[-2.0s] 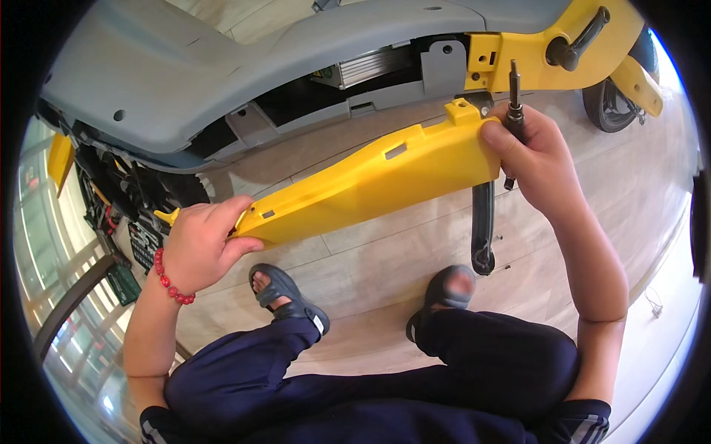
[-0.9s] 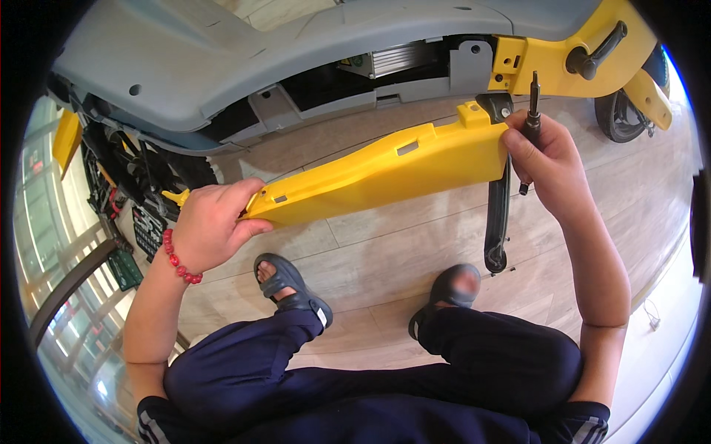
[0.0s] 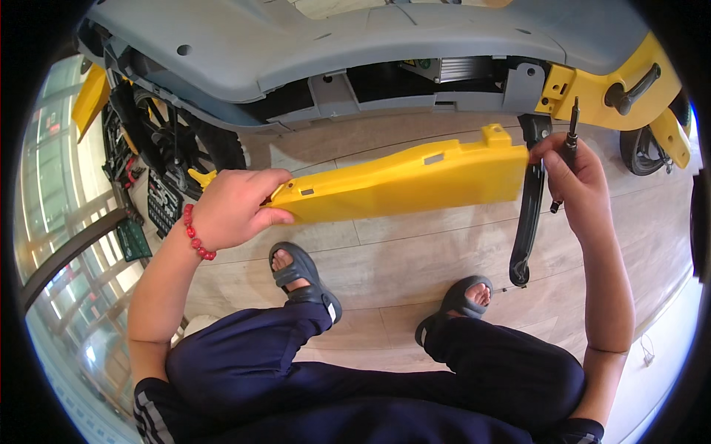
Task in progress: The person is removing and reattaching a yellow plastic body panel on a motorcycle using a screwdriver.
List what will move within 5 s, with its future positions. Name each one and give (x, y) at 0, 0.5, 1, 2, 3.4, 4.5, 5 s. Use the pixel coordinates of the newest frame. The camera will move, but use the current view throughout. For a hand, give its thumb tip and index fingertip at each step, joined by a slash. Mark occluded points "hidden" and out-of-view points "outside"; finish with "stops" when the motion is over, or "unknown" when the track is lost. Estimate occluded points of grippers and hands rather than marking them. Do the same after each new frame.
long yellow plastic side panel: (383, 189) (379, 194) (346, 195) (376, 204) (415, 179) (407, 174) (411, 207)
black screwdriver: (569, 150) (585, 160) (569, 192) (572, 177) (564, 166) (601, 155) (569, 174)
left hand: (289, 224)/(287, 183) (285, 206)/(283, 171) (273, 213)/(280, 196) (293, 218)/(293, 185) (302, 216)/(304, 179) (295, 213)/(302, 168) (291, 139)/(284, 104)
right hand: (545, 151)/(537, 152) (575, 167)/(538, 158) (544, 224)/(531, 194) (557, 187)/(535, 173) (534, 170)/(524, 159) (571, 153)/(559, 137) (540, 179)/(530, 166)

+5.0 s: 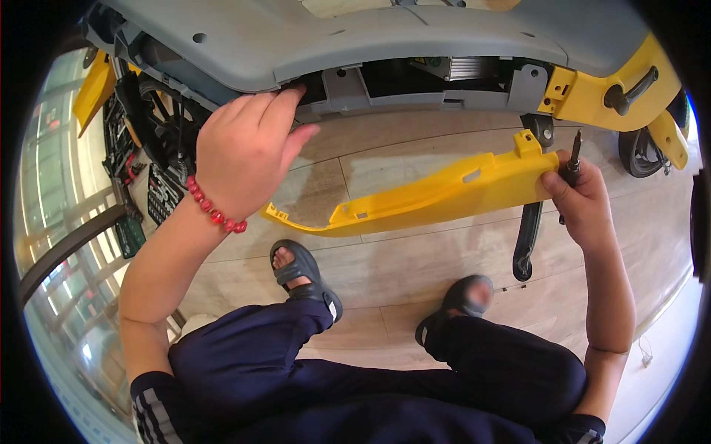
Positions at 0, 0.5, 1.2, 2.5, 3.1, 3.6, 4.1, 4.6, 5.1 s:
long yellow plastic side panel: (417, 203) (418, 204) (418, 204) (418, 221) (443, 211) (448, 212) (471, 223) (473, 225) (470, 216)
black screwdriver: (571, 172) (575, 172) (574, 170) (566, 180) (548, 173) (533, 173) (527, 183) (528, 186) (535, 179)
left hand: (300, 133)/(296, 98) (319, 121)/(342, 19) (312, 107)/(337, 36) (253, 147)/(256, 136) (276, 177)/(281, 157) (327, 235)/(350, 196) (468, 73)/(511, 45) (458, 34)/(497, 18) (428, 128)/(481, 117)
right hand: (543, 177)/(533, 165) (546, 176)/(537, 166) (545, 176)/(536, 166) (535, 189)/(533, 183) (522, 187)/(510, 180) (514, 193)/(508, 189) (519, 205)/(511, 199) (521, 207)/(512, 202) (523, 199)/(514, 194)

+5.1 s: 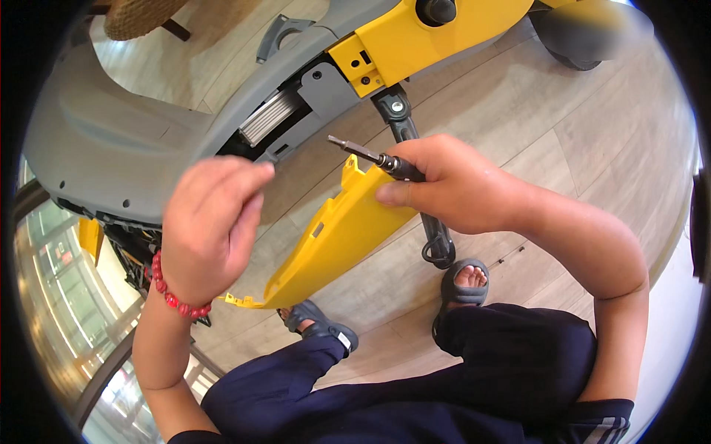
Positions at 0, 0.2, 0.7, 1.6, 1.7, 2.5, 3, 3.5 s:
long yellow plastic side panel: (331, 239) (329, 236) (322, 243) (332, 249) (332, 248) (298, 257) (313, 190) (275, 197)
black screwdriver: (394, 165) (396, 164) (397, 157) (409, 124) (410, 124) (418, 144) (480, 79) (482, 64)
left hand: (249, 198)/(266, 170) (242, 259)/(250, 238) (267, 304)/(265, 271) (280, 310)/(271, 288) (280, 309)/(269, 289) (278, 304)/(271, 279) (203, 266)/(191, 237) (166, 245)/(170, 230)
right hand: (378, 196)/(384, 191) (381, 195)/(386, 191) (375, 193)/(374, 189) (413, 130)/(384, 80) (418, 130)/(384, 79) (391, 178)/(383, 162) (449, 103)/(434, 91) (456, 81)/(448, 77)

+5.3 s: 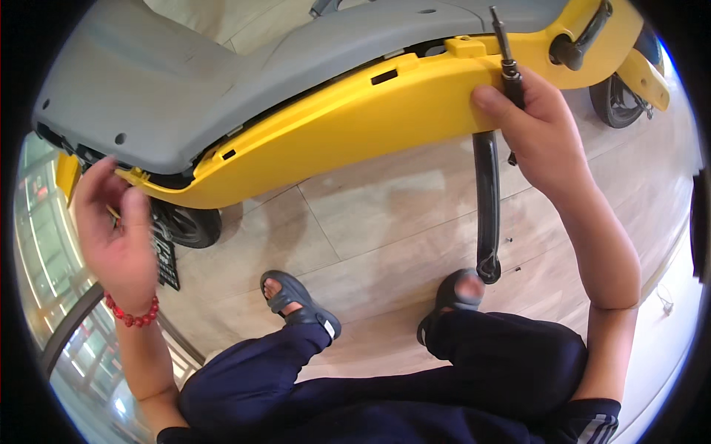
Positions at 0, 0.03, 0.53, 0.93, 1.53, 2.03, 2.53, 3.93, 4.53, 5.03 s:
long yellow plastic side panel: (328, 128) (327, 128) (343, 147) (342, 149) (347, 174) (350, 184) (363, 193) outside hidden hidden
black screwdriver: (511, 80) (512, 80) (545, 110) (538, 104) (534, 111) (538, 119) (556, 123) (581, 418) hidden hidden
left hand: (125, 187)/(97, 165) (152, 178)/(128, 143) (306, 73)/(358, 25) (282, 87)/(316, 38) (152, 207)/(153, 189) (145, 197)/(148, 187) (165, 207)/(174, 208) outside unknown
right hand: (476, 86)/(470, 87) (473, 87)/(468, 89) (491, 114)/(482, 112) (487, 109)/(477, 104) (498, 119)/(489, 110) (508, 125)/(498, 113) (521, 131)/(507, 116) (546, 420)/(547, 395) unknown

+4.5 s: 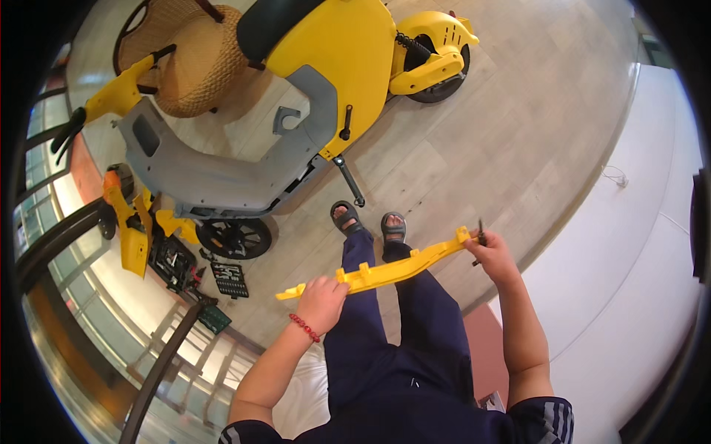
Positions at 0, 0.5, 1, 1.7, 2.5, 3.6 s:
long yellow plastic side panel: (383, 273) (508, 163) (502, 120) (493, 123) (491, 116) (491, 116)
black screwdriver: (481, 239) (557, 213) (522, 164) (501, 162) (486, 175) (486, 175)
yellow and grey scooter: (294, 150) (294, 150) (294, 150) (294, 150) (294, 150) (306, 139)
left hand: (345, 296)/(345, 291) (347, 284)/(347, 275) (385, 285)/(386, 279) (382, 283)/(383, 277) (383, 282)/(384, 274) (50, 142)/(46, 158)
right hand: (465, 240)/(465, 241) (556, 206)/(550, 212) (522, 160)/(515, 160) (504, 160)/(497, 160) (488, 181)/(487, 184) outside

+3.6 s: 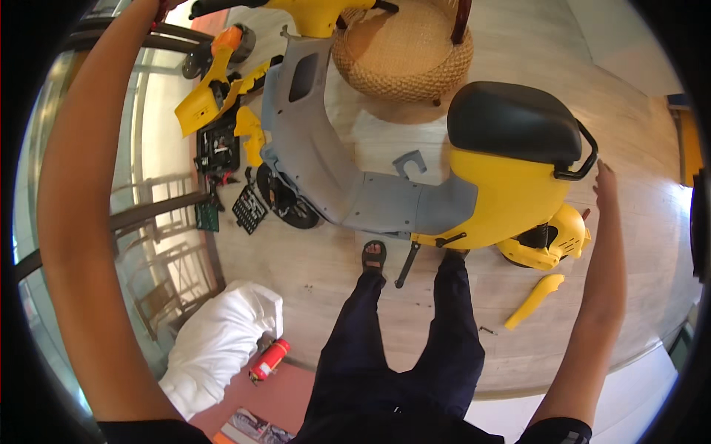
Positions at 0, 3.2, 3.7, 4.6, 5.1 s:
yellow and grey scooter: (417, 205) (423, 213) (420, 214) (383, 308) (378, 317)
right hand: (597, 159)/(594, 163) (609, 218)/(606, 217) (615, 255)/(612, 247) (584, 317)/(589, 310) (569, 347)/(573, 340)

